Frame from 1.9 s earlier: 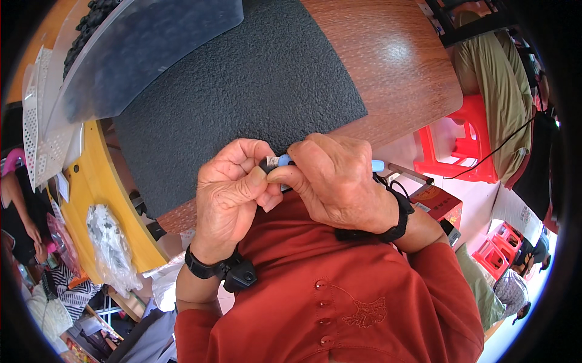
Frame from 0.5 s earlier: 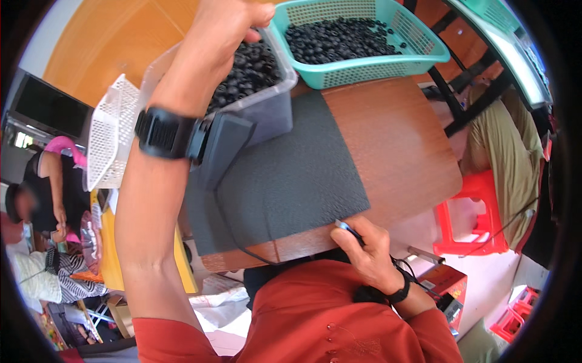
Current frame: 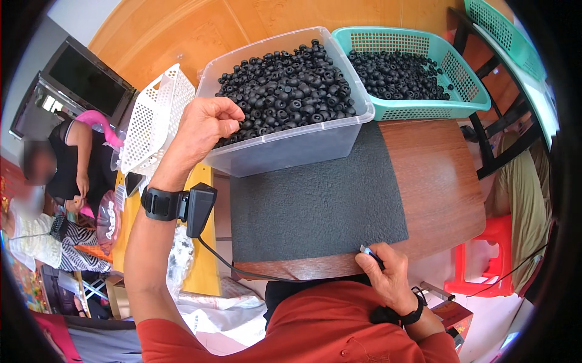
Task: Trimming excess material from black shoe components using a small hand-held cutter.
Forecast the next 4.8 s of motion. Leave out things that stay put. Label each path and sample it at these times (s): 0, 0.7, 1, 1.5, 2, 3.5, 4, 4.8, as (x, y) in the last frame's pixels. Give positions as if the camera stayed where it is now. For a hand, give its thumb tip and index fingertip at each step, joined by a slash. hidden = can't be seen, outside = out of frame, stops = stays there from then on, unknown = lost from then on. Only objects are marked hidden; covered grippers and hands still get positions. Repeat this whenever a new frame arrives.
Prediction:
blue utility cutter: (373, 256) (367, 256) (365, 256) (366, 256) (367, 259) (349, 255) (347, 256) (350, 260)
round black shoe component: hidden hidden hidden hidden (258, 145) (331, 253) (332, 254) (335, 257)
left hand: (238, 123)/(241, 120) (251, 137)/(247, 127) (267, 135)/(268, 125) (262, 134)/(258, 126) (257, 147)/(251, 130) (330, 261)/(334, 242) (331, 260)/(334, 246) (336, 262)/(338, 248)
right hand: (360, 257)/(367, 256) (354, 259)/(362, 257) (353, 258)/(360, 257) (353, 259)/(361, 259) (353, 262)/(362, 262) (333, 265)/(350, 253) (334, 265)/(350, 258) (337, 268)/(352, 266)

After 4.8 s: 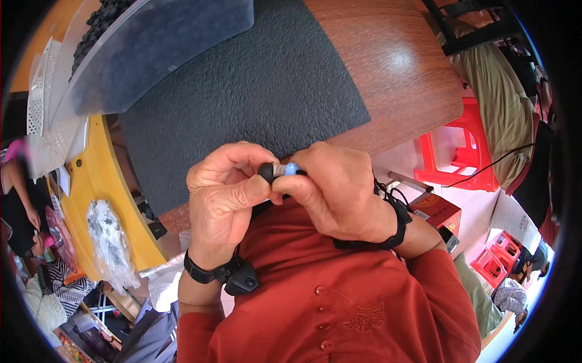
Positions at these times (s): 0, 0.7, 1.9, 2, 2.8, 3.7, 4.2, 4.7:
blue utility cutter: (293, 170) (311, 151) (369, 16) (368, 24) (333, 101) (285, 128) (285, 137) (285, 140)
round black shoe component: (266, 172) (282, 154) hidden hidden hidden hidden hidden hidden
round black shoe component: hidden hidden hidden hidden (180, 114) (249, 138) (259, 142) (262, 145)
left hand: (269, 179)/(268, 156) (290, 165)/(278, 139) (106, 69)/(99, 66) (107, 69)/(100, 66) (181, 123)/(185, 87) (228, 134)/(250, 124) (242, 136)/(256, 127) (250, 143)/(261, 129)
right hand: (276, 187)/(298, 179) (292, 163)/(299, 150) (349, 17)/(351, 13) (348, 25)/(349, 21) (308, 110)/(310, 92) (277, 145)/(283, 123) (274, 156)/(288, 135) (276, 157)/(297, 146)

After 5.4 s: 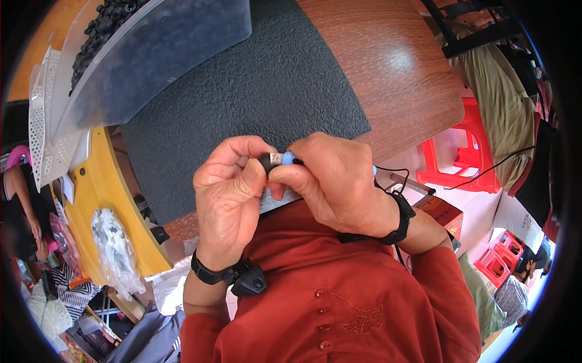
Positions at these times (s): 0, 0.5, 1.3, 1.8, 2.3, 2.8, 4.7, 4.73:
blue utility cutter: (290, 159) (294, 156) (294, 154) outside outside (373, 35) (271, 162) (272, 163)
round black shoe component: (266, 162) (266, 160) (273, 151) hidden hidden hidden hidden hidden
round black shoe component: hidden hidden hidden hidden hidden (70, 70) (247, 169) (247, 170)
left hand: (254, 162)/(265, 148) (253, 162)/(261, 143) (264, 150)/(270, 136) (58, 105)/(55, 92) (94, 77)/(95, 59) (72, 83)/(69, 65) (250, 180)/(247, 148) (252, 180)/(248, 149)
right hand: (275, 178)/(300, 168) (272, 176)/(299, 160) (283, 171)/(289, 144) outside outside (348, 37)/(354, 23) (267, 181)/(283, 161) (266, 182)/(283, 162)

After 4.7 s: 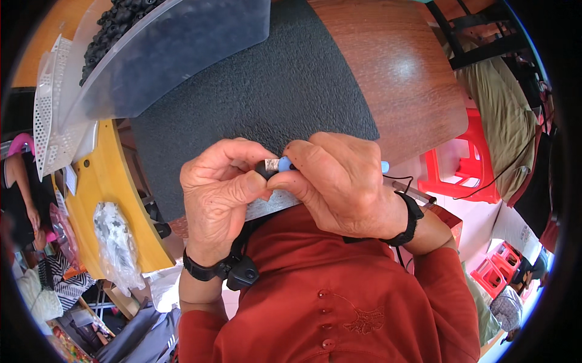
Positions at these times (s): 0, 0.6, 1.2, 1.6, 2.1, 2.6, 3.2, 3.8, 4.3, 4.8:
blue utility cutter: (286, 164) (300, 164) (292, 159) (326, 151) outside outside (344, 68) (272, 122) (269, 135) (274, 142)
round black shoe component: (263, 170) (273, 168) (270, 161) (302, 154) hidden hidden hidden hidden hidden hidden
round black shoe component: hidden hidden hidden hidden hidden hidden (121, 79) (233, 134) (245, 144) (250, 148)
left hand: (267, 180)/(264, 149) (273, 176)/(273, 148) (271, 173)/(268, 144) (306, 168)/(297, 140) (74, 86)/(67, 73) (103, 63)/(97, 58) (105, 77)/(119, 59) (218, 141)/(231, 114) (220, 143)/(242, 125) (229, 142)/(252, 130)
right hand: (280, 182)/(298, 164) (284, 184)/(301, 165) (283, 176)/(297, 159) (302, 165)/(311, 154) outside outside (313, 78)/(322, 61) (264, 138)/(269, 121) (266, 149)/(272, 132) (266, 160)/(278, 142)

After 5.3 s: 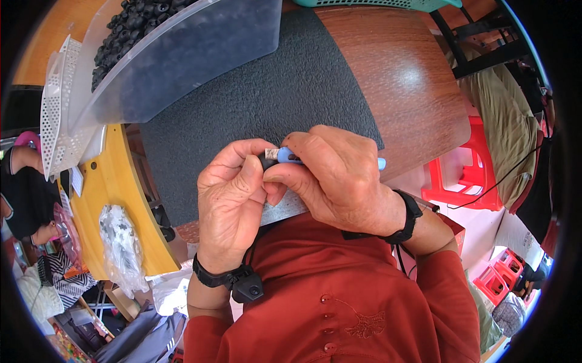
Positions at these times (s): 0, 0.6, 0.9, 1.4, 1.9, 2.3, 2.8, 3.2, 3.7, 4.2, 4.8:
blue utility cutter: (288, 156) (288, 160) (286, 166) (300, 159) (296, 160) (293, 162) (305, 149) (310, 158) outside outside (372, 38)
round black shoe component: (266, 161) (269, 166) (269, 166) (273, 166) (273, 164) (272, 163) (274, 166) (286, 161) outside hidden hidden
left hand: (247, 153)/(268, 145) (254, 159)/(273, 153) (257, 162)/(276, 156) (257, 159)/(273, 148) (258, 159)/(274, 149) (260, 159)/(275, 149) (268, 171)/(273, 150) (275, 163)/(277, 150) (115, 95)/(111, 77) (148, 54)/(148, 44) (148, 56)/(146, 42)
right hand: (278, 173)/(295, 154) (278, 177)/(293, 155) (278, 182)/(293, 162) (281, 179)/(302, 159) (282, 176)/(303, 165) (281, 178)/(299, 161) (291, 162)/(295, 163) (292, 174)/(300, 158) (367, 1)/(377, 0) outside (348, 39)/(360, 43)

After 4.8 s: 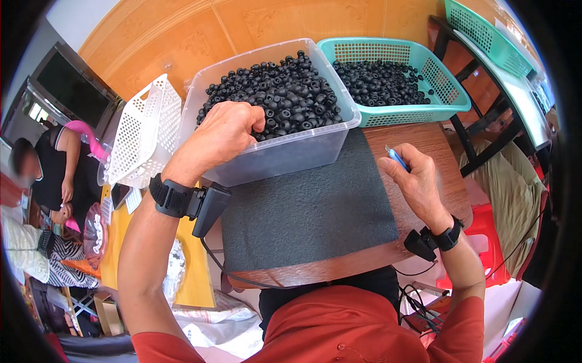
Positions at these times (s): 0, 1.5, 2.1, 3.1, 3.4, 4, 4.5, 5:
blue utility cutter: (398, 160) (339, 238) (336, 239) (336, 246) (336, 248) (352, 244) (357, 238) (404, 159)
round black shoe component: hidden (320, 242) (322, 243) (324, 248) (324, 247) (329, 248) (339, 246) (382, 169)
left hand: (251, 140)/(252, 129) (314, 243)/(321, 233) (319, 243)/(323, 234) (324, 249)/(324, 238) (323, 251)/(327, 241) (329, 250)/(329, 237) (336, 250)/(337, 237) (252, 190)/(250, 172)
right hand: (383, 162)/(390, 163) (335, 246)/(345, 245) (333, 249)/(345, 248) (330, 259)/(348, 254) (331, 258)/(348, 256) (341, 253)/(347, 245) (346, 247)/(347, 248) (391, 166)/(394, 176)

